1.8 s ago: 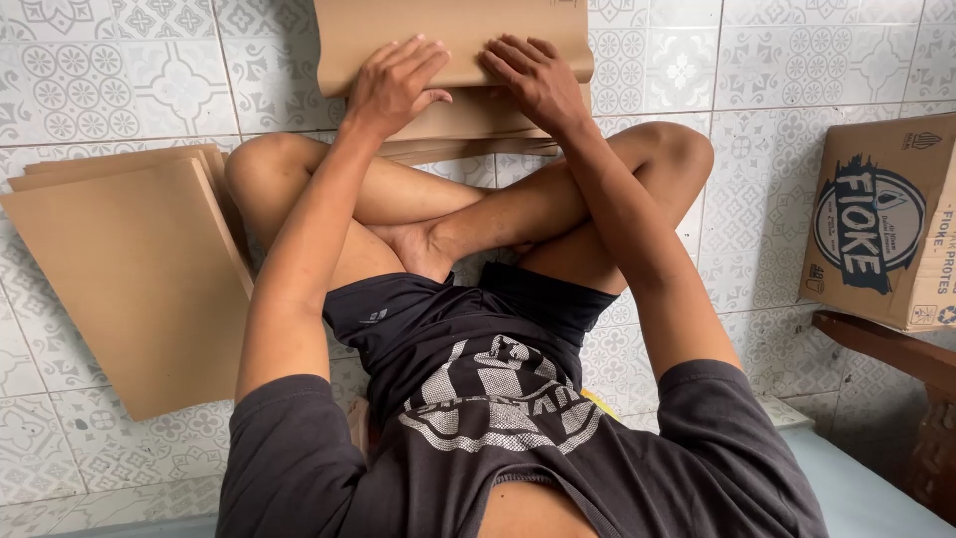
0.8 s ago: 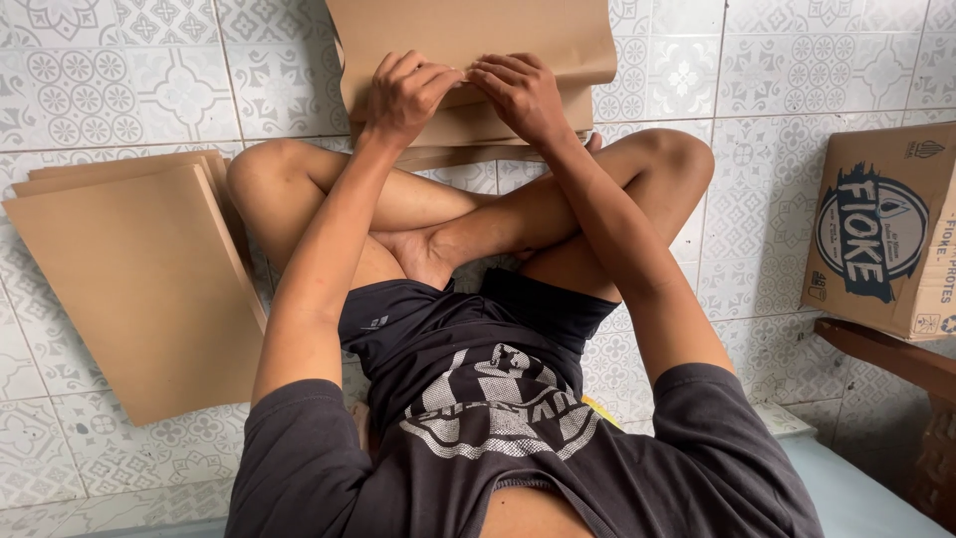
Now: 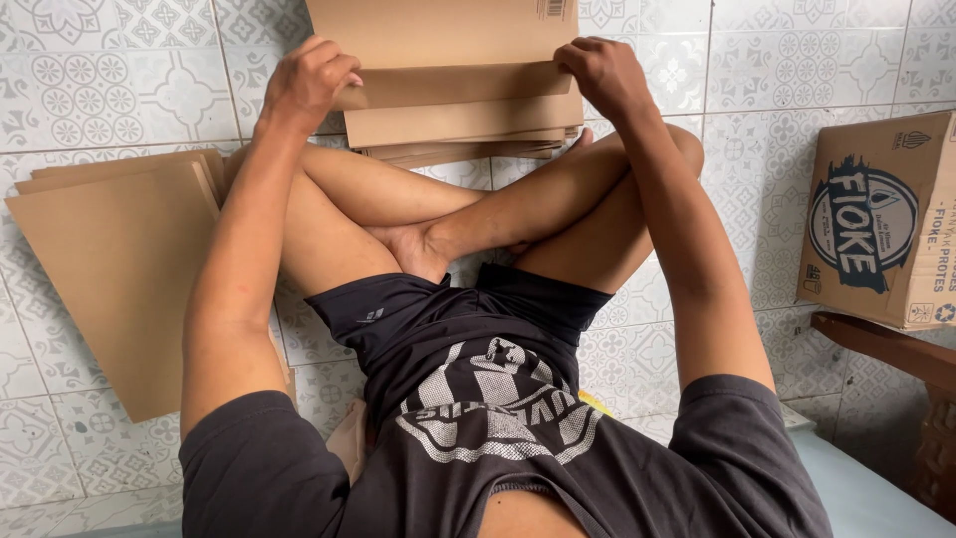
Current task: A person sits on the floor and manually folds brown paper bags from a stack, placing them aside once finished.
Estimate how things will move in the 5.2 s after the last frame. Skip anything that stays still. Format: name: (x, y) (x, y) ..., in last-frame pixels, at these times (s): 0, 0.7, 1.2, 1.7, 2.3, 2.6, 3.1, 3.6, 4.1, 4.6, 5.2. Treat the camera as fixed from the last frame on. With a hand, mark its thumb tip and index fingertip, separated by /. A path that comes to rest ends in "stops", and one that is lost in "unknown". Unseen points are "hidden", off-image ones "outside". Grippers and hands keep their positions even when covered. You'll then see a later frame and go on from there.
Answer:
brown paper bag: (448, 37) (468, 31) (457, 39) (451, 40) (451, 40) (452, 43) (451, 43) (449, 44) (439, 36) (446, 46) (447, 36)
left hand: (352, 73)/(352, 68) (379, 63)/(382, 67) (332, 35)/(332, 8) (402, 90)/(405, 77) (399, 91)/(414, 63) (391, 82)/(409, 65) (420, 120)/(426, 77) (410, 94)/(419, 61) (523, 114)/(487, 51) (374, 84)/(359, 46) (372, 94)/(354, 59)
right hand: (568, 60)/(563, 65) (519, 49)/(518, 53) (505, 58)/(504, 56) (496, 88)/(508, 62) (523, 75)/(518, 67) (520, 70)/(519, 71) (487, 109)/(488, 54) (485, 98)/(485, 48) (484, 102)/(491, 45) (485, 94)/(490, 43) (328, 66)/(327, 4)

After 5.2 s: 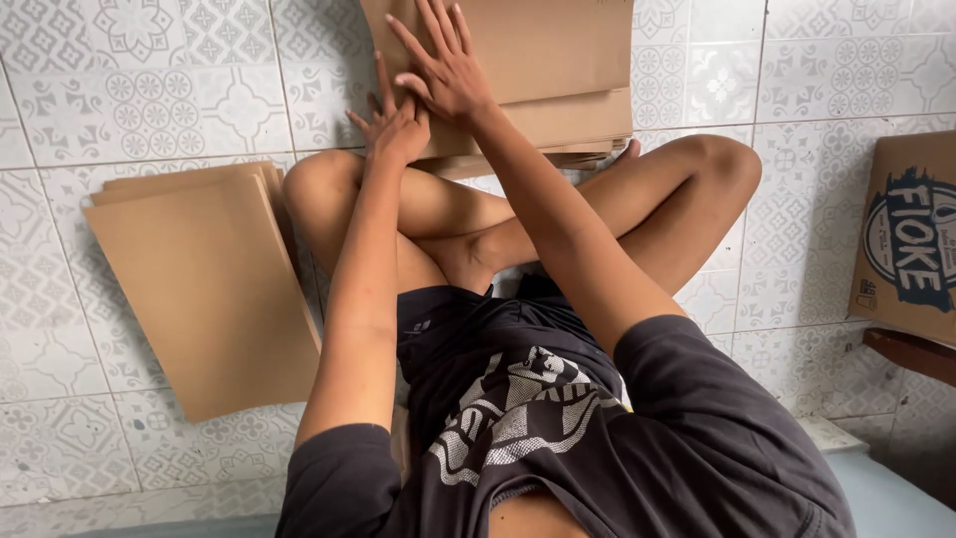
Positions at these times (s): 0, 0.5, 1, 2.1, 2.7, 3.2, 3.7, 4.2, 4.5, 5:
brown paper bag: (508, 45) (501, 44) (501, 53) (496, 58) (504, 24) (510, 71) (512, 74) (508, 59) stops
left hand: (428, 104)/(410, 68) (421, 86)/(404, 50) (406, 84)/(366, 57) (394, 96)/(375, 73) (383, 41)/(368, 23) outside/(378, 2) (471, 42)/(465, 22) (493, 144)/(522, 67) (487, 138)/(513, 80) (444, 138)/(468, 95)
right hand: (390, 78)/(391, 15) (601, 32)/outside (625, 51)/(647, 29) (611, 81)/(626, 66) (640, 16)/(655, 16) unknown

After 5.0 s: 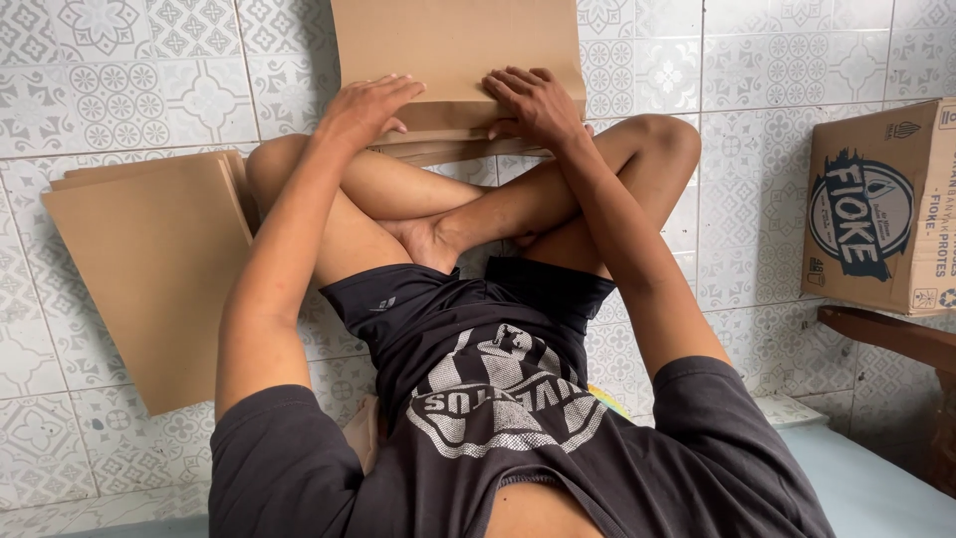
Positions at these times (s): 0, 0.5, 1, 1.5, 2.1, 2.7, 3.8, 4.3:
brown paper bag: (457, 52) (458, 53) (459, 50) (458, 47) (450, 51) (453, 57) (440, 65) (446, 57)
left hand: (399, 125)/(419, 82) (375, 107)/(398, 93) (387, 109)/(404, 85) (454, 102)/(466, 82) (383, 96)/(399, 72) (415, 117)/(413, 83) (369, 86)/(354, 47) (368, 101)/(358, 66)
right hand: (485, 134)/(482, 77) (517, 105)/(514, 83) (546, 95)/(529, 75) (483, 105)/(490, 82) (527, 64)/(528, 53) (500, 107)/(506, 55) (476, 96)/(506, 41) (351, 113)/(355, 44)

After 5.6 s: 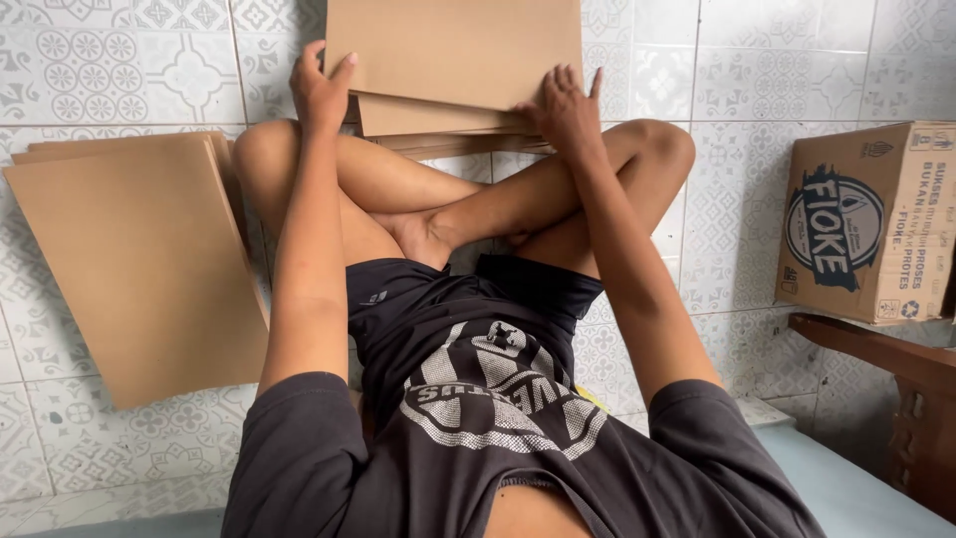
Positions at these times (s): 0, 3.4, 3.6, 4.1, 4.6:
brown paper bag: (454, 48) (157, 311) (157, 303) (208, 259) (208, 259)
left hand: (351, 60)/(322, 42) (140, 261)/(133, 260) (134, 259)/(110, 247) (156, 164)/(125, 113) (370, 41)/(359, 12)
right hand: (516, 103)/(553, 73) (274, 255)/(250, 188) (269, 250)/(241, 185) (337, 132)/(328, 92) (587, 33)/(612, 20)

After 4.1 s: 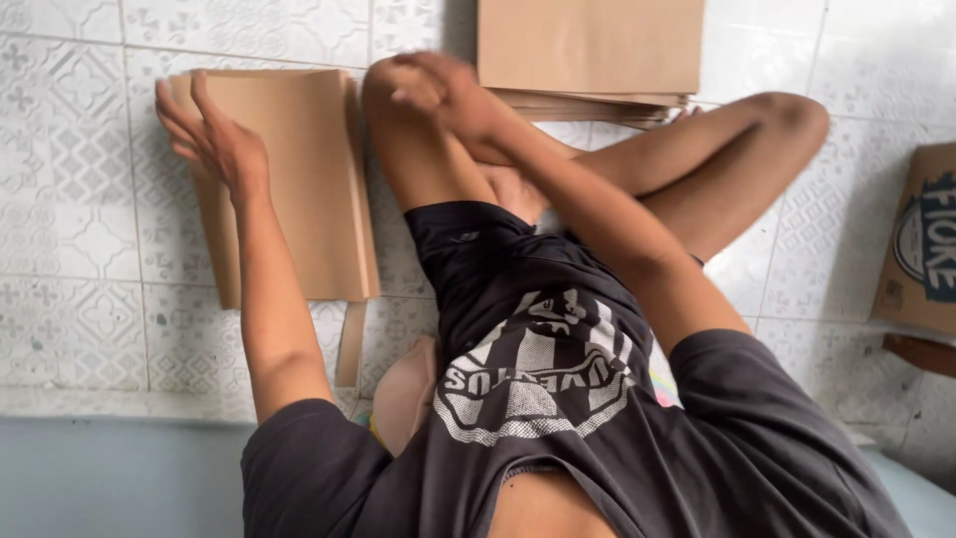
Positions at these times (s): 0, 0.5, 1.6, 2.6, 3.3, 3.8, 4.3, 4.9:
brown paper bag: (590, 42) (590, 42) (555, 15) (556, 31) (558, 41) (573, 15) (570, 17) (572, 9)
left hand: (229, 132)/(206, 80) (437, 17)/outside (452, 45)/(435, 10) (446, 41)/(446, 41) (450, 55)/(448, 28) (445, 21)/outside (456, 60)/outside (459, 43)/(460, 3)
right hand: (405, 101)/(398, 60) (655, 14)/(682, 2) (646, 54)/(667, 23) (655, 55)/(657, 27) (654, 56)/(664, 31) (689, 20)/(706, 5) (647, 58)/outside (655, 46)/(667, 9)

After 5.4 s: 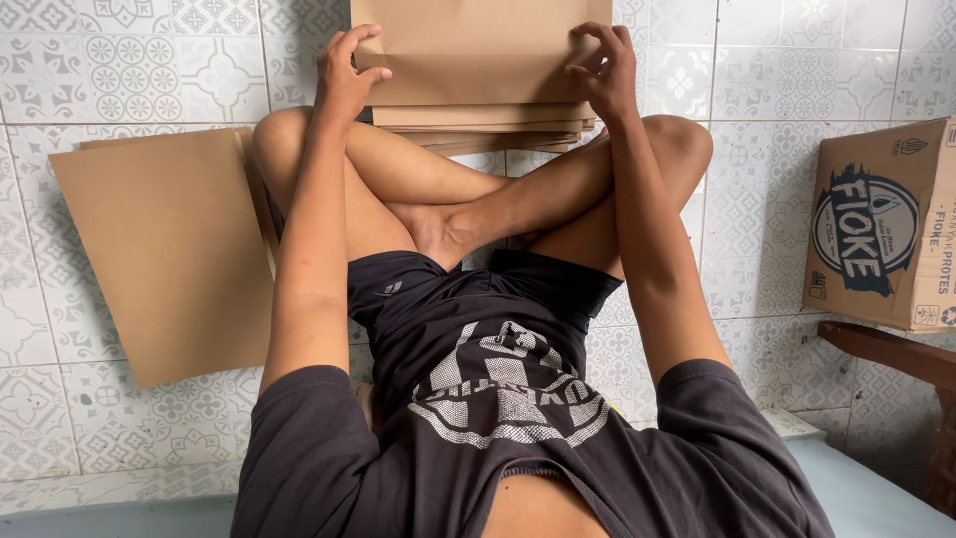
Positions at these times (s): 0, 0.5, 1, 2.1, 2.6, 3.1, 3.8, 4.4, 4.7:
brown paper bag: (478, 45) (477, 51) (477, 51) (482, 66) (480, 70) (474, 73) (472, 72) (472, 73) (473, 56)
left hand: (384, 77)/(378, 33) (390, 86)/(385, 28) (387, 64)/(383, 45) (441, 113)/(442, 46) (435, 98)/(436, 58) (374, 79)/(353, 66) (380, 80)/(367, 48) (388, 96)/(385, 50) (377, 77)/(370, 34)
right hand: (566, 74)/(574, 35) (564, 81)/(567, 21) (565, 68)/(569, 38) (555, 82)/(558, 50) (559, 95)/(566, 51) (550, 101)/(598, 45) (563, 90)/(578, 47) (563, 105)/(559, 56) (578, 72)/(580, 44)

